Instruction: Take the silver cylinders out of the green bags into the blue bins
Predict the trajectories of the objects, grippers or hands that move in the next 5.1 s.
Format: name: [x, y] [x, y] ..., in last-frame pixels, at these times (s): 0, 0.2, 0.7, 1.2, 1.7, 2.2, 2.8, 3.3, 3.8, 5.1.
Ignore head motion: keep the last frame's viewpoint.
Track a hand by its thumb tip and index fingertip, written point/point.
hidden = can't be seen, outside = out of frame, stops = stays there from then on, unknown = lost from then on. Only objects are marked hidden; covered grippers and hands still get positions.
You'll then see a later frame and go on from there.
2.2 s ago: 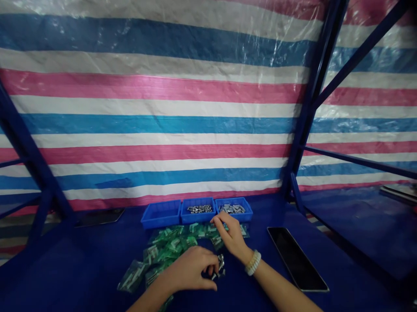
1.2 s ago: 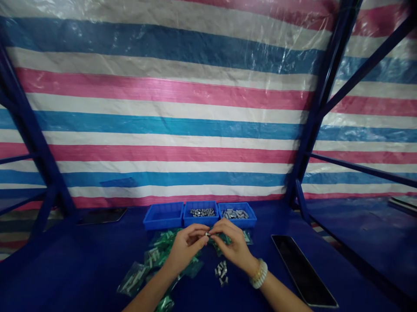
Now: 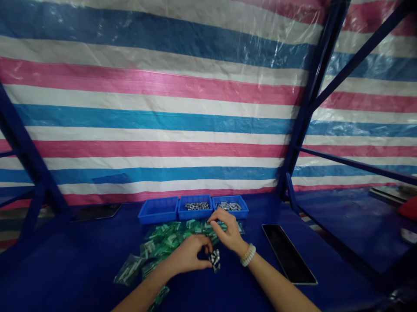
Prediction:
small silver cylinder: hidden [206, 252] [201, 223] [203, 225] [198, 215] hidden hidden hidden hidden hidden
small silver cylinder: hidden hidden hidden hidden hidden hidden [206, 235] [200, 222] [203, 224] hidden
left hand: [211, 267]/[212, 258] [204, 256]/[210, 254] [201, 225]/[198, 223] [205, 232]/[201, 229] [196, 216]/[199, 215] [209, 245]/[212, 239] [204, 238]/[208, 237] [201, 225]/[199, 219] [205, 229]/[201, 223] [204, 244]/[208, 243]
right hand: [212, 221]/[209, 226] [212, 220]/[209, 226] [206, 228]/[201, 222] [206, 225]/[205, 229] [209, 217]/[204, 222] [215, 211]/[208, 217] [213, 214]/[207, 218] [207, 226]/[200, 223] [207, 224]/[205, 226] [213, 219]/[208, 223]

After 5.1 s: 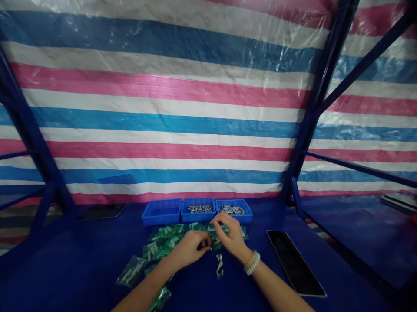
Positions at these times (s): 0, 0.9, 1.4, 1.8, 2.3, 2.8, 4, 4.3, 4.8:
small silver cylinder: [210, 247] [206, 227] [199, 201] hidden hidden hidden hidden hidden hidden
small silver cylinder: hidden hidden hidden hidden hidden [210, 240] [206, 223] hidden hidden
left hand: [207, 247]/[211, 247] [208, 231]/[205, 226] [199, 204]/[200, 199] [217, 254]/[218, 233] [221, 276]/[226, 272] [211, 243]/[215, 241] [205, 222]/[206, 221] [201, 200]/[204, 193] [201, 254]/[204, 255]
right hand: [216, 222]/[211, 226] [209, 226]/[208, 229] [212, 227]/[205, 228] [221, 220]/[216, 224] [219, 220]/[213, 222] [218, 221]/[212, 222] [209, 230]/[206, 238] [217, 221]/[213, 226] [219, 223]/[214, 228]

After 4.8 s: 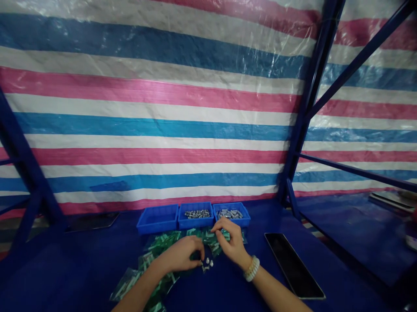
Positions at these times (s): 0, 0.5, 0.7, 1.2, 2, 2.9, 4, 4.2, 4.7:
small silver cylinder: [202, 263] [205, 233] [204, 235] [205, 235] hidden hidden hidden hidden hidden
small silver cylinder: hidden hidden hidden hidden hidden [213, 263] [205, 236] [205, 234] hidden
left hand: [200, 262]/[204, 263] [203, 234]/[204, 233] [203, 234]/[203, 234] [206, 238]/[204, 237] [205, 263]/[212, 259] [214, 269]/[217, 267] [206, 239]/[204, 233] [206, 237]/[205, 234] [198, 209]/[201, 197]
right hand: [218, 229]/[213, 235] [211, 237]/[205, 237] [208, 239]/[205, 239] [209, 236]/[207, 241] [215, 227]/[211, 229] [216, 227]/[210, 229] [208, 235]/[206, 236] [206, 235]/[205, 243] [213, 227]/[208, 229]

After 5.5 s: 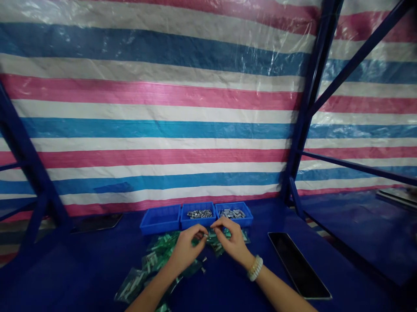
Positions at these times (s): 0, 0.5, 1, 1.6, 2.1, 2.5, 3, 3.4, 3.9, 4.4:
small silver cylinder: hidden hidden [204, 261] [204, 261] [207, 251] [209, 244] [205, 231] stops
left hand: [205, 237]/[209, 237] [206, 235]/[205, 235] [207, 237]/[205, 236] [204, 227]/[209, 222] [207, 263]/[213, 263] [206, 246]/[210, 245] [203, 231]/[199, 236] [207, 236]/[202, 237] [211, 240]/[205, 238] [206, 235]/[206, 235]
right hand: [216, 228]/[211, 230] [210, 234]/[206, 236] [210, 234]/[207, 240] [216, 224]/[210, 228] [214, 227]/[209, 226] [215, 228]/[209, 223] [210, 238]/[205, 231] [211, 234]/[207, 236] [212, 232]/[207, 235] [208, 232]/[205, 241]

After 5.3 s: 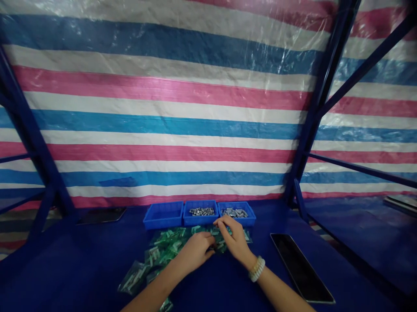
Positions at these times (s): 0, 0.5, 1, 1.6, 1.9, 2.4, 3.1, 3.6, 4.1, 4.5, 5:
small silver cylinder: hidden [212, 227] [210, 233] [212, 233] [214, 230] [205, 204] hidden hidden hidden hidden hidden
left hand: [214, 253]/[217, 252] [211, 234]/[211, 231] [210, 235]/[208, 232] [216, 238]/[210, 230] [214, 234]/[212, 232] [205, 206]/[206, 205] [186, 220]/[189, 213] [183, 221]/[187, 220] [182, 222]/[189, 218] [184, 214]/[187, 203] [206, 229]/[203, 221]
right hand: [219, 222]/[214, 227] [217, 228]/[212, 226] [214, 234]/[209, 231] [216, 232]/[210, 233] [217, 227]/[215, 236] [221, 220]/[216, 228] [235, 219]/[228, 217] [232, 218]/[227, 219] [234, 223]/[241, 227] [233, 226]/[235, 227] [211, 227]/[209, 227]

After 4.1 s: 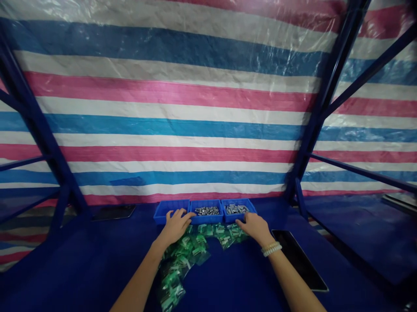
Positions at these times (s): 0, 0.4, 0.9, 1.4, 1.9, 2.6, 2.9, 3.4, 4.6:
small green plastic bag: hidden hidden [214, 226] [216, 227] [210, 222] [180, 213] stops
left hand: [189, 219]/[195, 215] [191, 212]/[193, 202] [212, 226]/[209, 218] [206, 229]/[213, 232] [201, 218]/[197, 216] [182, 205]/[178, 204] [191, 211]/[192, 209] [203, 221]/[206, 224] [204, 240]/[209, 244]
right hand: [237, 220]/[243, 223] [236, 223]/[238, 223] [218, 225]/[215, 224] [228, 228]/[223, 235] [221, 224]/[220, 214] [229, 215]/[226, 215] [229, 215]/[226, 215] [221, 223]/[218, 218] [228, 230]/[222, 237]

